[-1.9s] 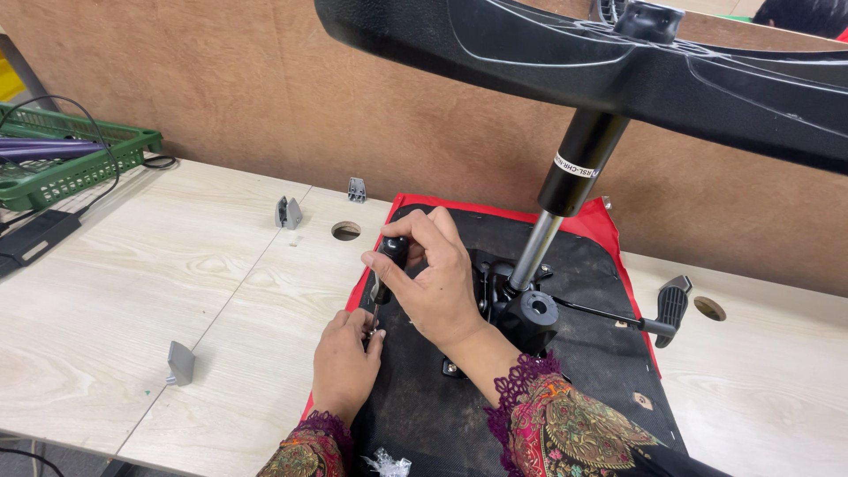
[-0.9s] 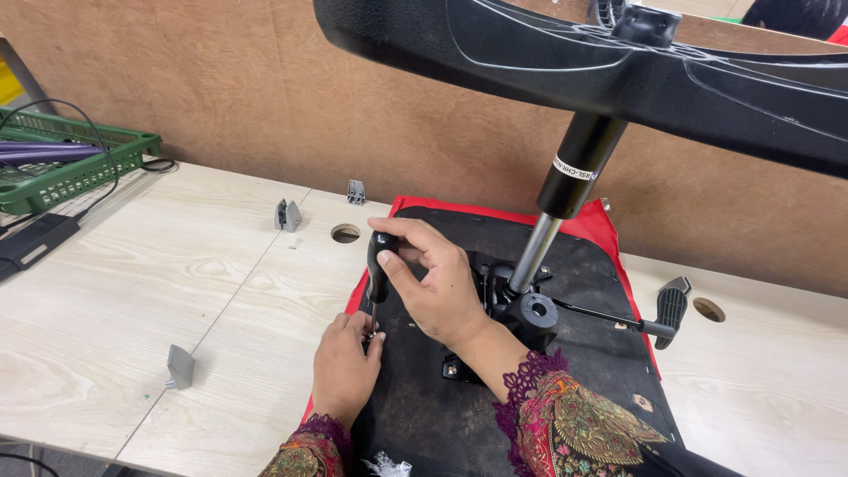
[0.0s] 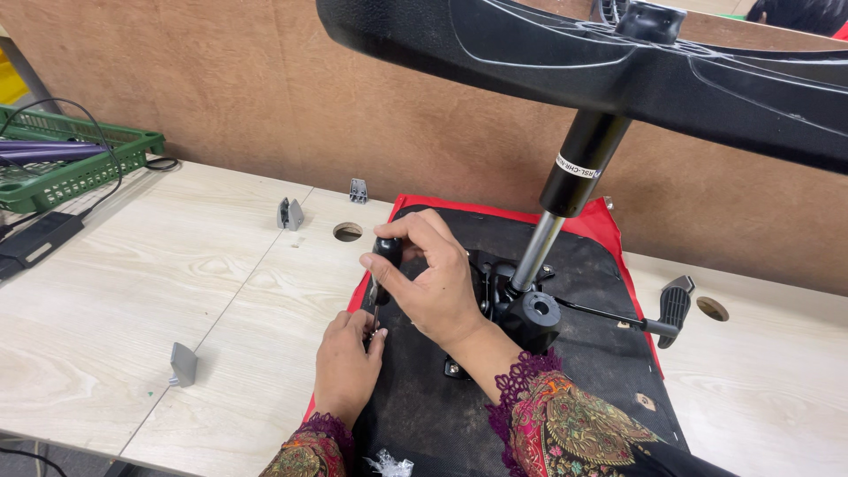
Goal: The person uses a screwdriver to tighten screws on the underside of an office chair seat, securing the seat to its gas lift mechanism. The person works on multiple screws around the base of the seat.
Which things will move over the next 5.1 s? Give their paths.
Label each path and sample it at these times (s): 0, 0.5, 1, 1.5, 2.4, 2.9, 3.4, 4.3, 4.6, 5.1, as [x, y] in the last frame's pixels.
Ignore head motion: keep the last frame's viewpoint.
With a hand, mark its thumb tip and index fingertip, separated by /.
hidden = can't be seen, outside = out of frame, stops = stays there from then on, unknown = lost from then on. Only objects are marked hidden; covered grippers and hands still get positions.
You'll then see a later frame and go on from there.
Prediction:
right hand: [368, 258]/[380, 235] [368, 263]/[371, 233] [371, 261]/[372, 233] [370, 260]/[371, 233] [378, 268]/[371, 245] [374, 264]/[376, 233] [360, 269]/[379, 242] [388, 257]/[380, 225] [368, 269]/[371, 239] [368, 259]/[384, 231]

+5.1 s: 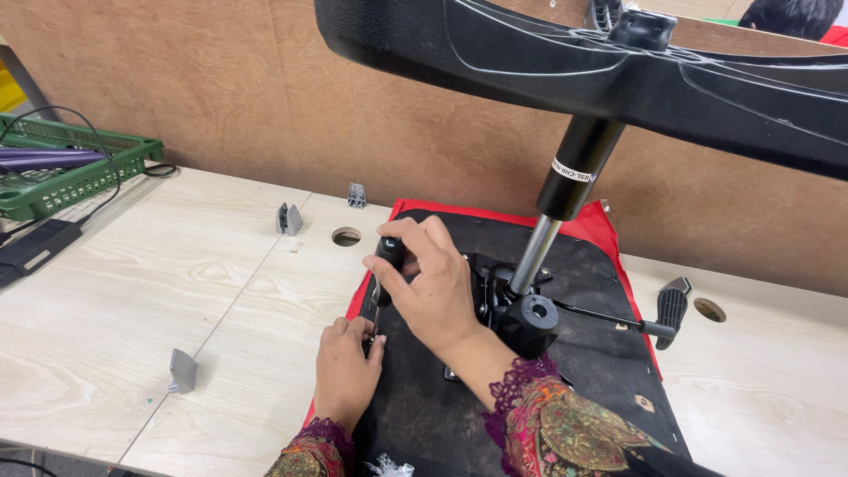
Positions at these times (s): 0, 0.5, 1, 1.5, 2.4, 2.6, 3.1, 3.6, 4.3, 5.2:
right hand: [367, 263]/[382, 234] [377, 271]/[382, 237] [386, 263]/[389, 231] [361, 276]/[382, 239] [386, 262]/[388, 230] [375, 262]/[379, 236] [373, 259]/[401, 239] [378, 262]/[383, 229] [387, 267]/[387, 228] [381, 259]/[389, 226]

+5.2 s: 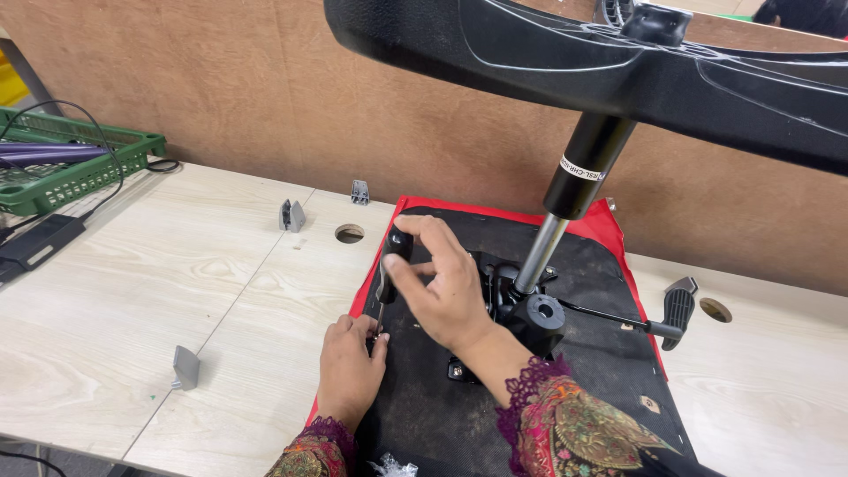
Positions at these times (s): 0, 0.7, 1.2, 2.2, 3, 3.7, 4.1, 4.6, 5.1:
black-handled screwdriver: [391, 269] [410, 272] [387, 270] [389, 269] [388, 268] [393, 270] [390, 266] stops
right hand: [387, 258]/[395, 224] [392, 253]/[428, 235] [390, 255]/[383, 222] [380, 259]/[379, 225] [383, 255]/[383, 222] [372, 255]/[401, 231] [386, 265]/[390, 223] [371, 263]/[395, 228] [385, 260]/[384, 214]

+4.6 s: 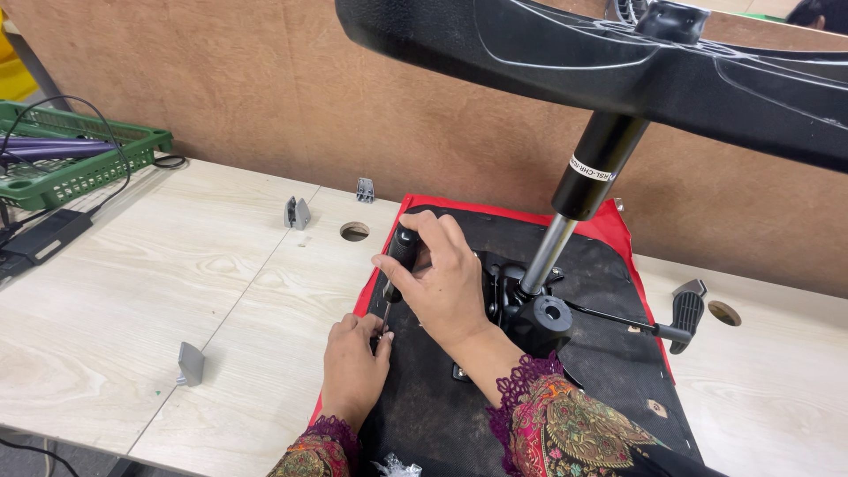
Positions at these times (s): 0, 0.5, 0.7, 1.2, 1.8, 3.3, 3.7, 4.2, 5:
right hand: [378, 261]/[403, 226] [392, 258]/[392, 212] [381, 260]/[388, 216] [383, 257]/[412, 221] [381, 260]/[383, 218] [388, 271]/[403, 223] [395, 265]/[415, 215] [382, 270]/[381, 221] [372, 253]/[418, 229]

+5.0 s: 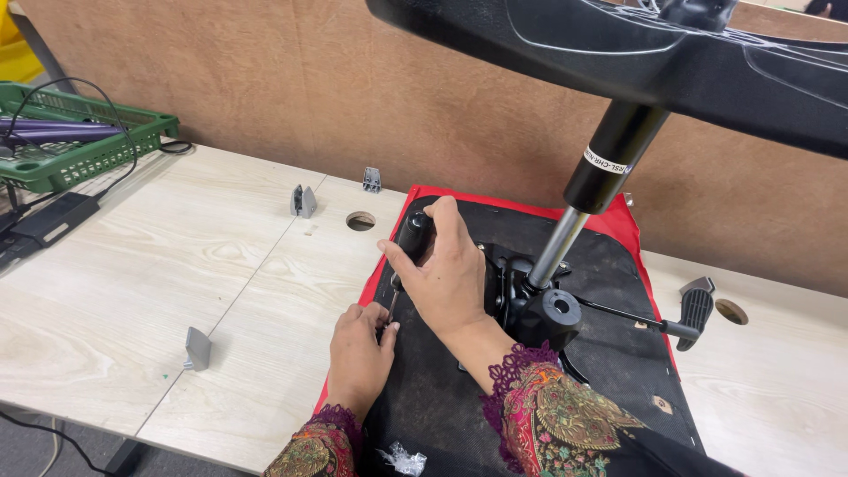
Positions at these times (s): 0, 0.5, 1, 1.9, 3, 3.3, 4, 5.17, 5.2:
right hand: [381, 244]/[428, 220] [406, 254]/[396, 203] [390, 254]/[393, 204] [402, 251]/[409, 206] [373, 245]/[412, 213] [376, 254]/[393, 218] [393, 261]/[396, 216] [395, 244]/[395, 200] [393, 243]/[396, 201]

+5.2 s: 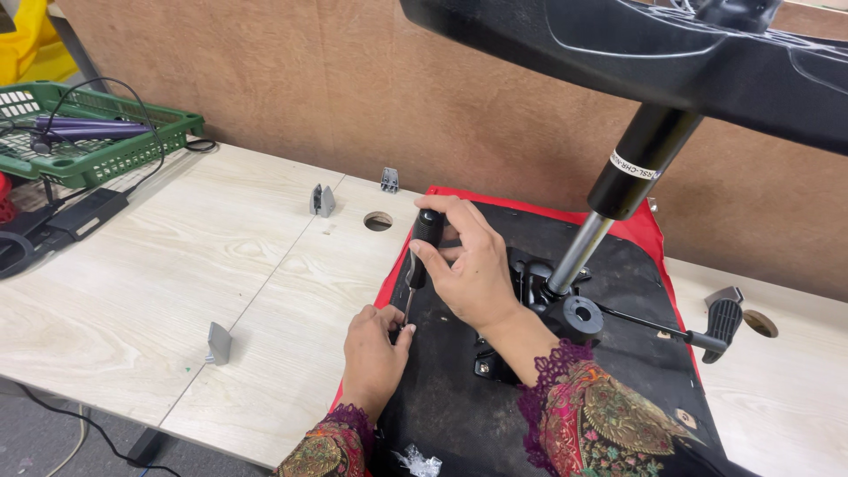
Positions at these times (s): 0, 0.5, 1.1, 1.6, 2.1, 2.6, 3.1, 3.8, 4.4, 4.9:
right hand: [414, 243]/[418, 202] [417, 247]/[432, 212] [403, 245]/[428, 218] [418, 239]/[427, 216] [411, 246]/[416, 214] [405, 244]/[411, 205] [408, 241]/[439, 216] [414, 251]/[412, 206] [399, 250]/[427, 219] [419, 260]/[424, 217]

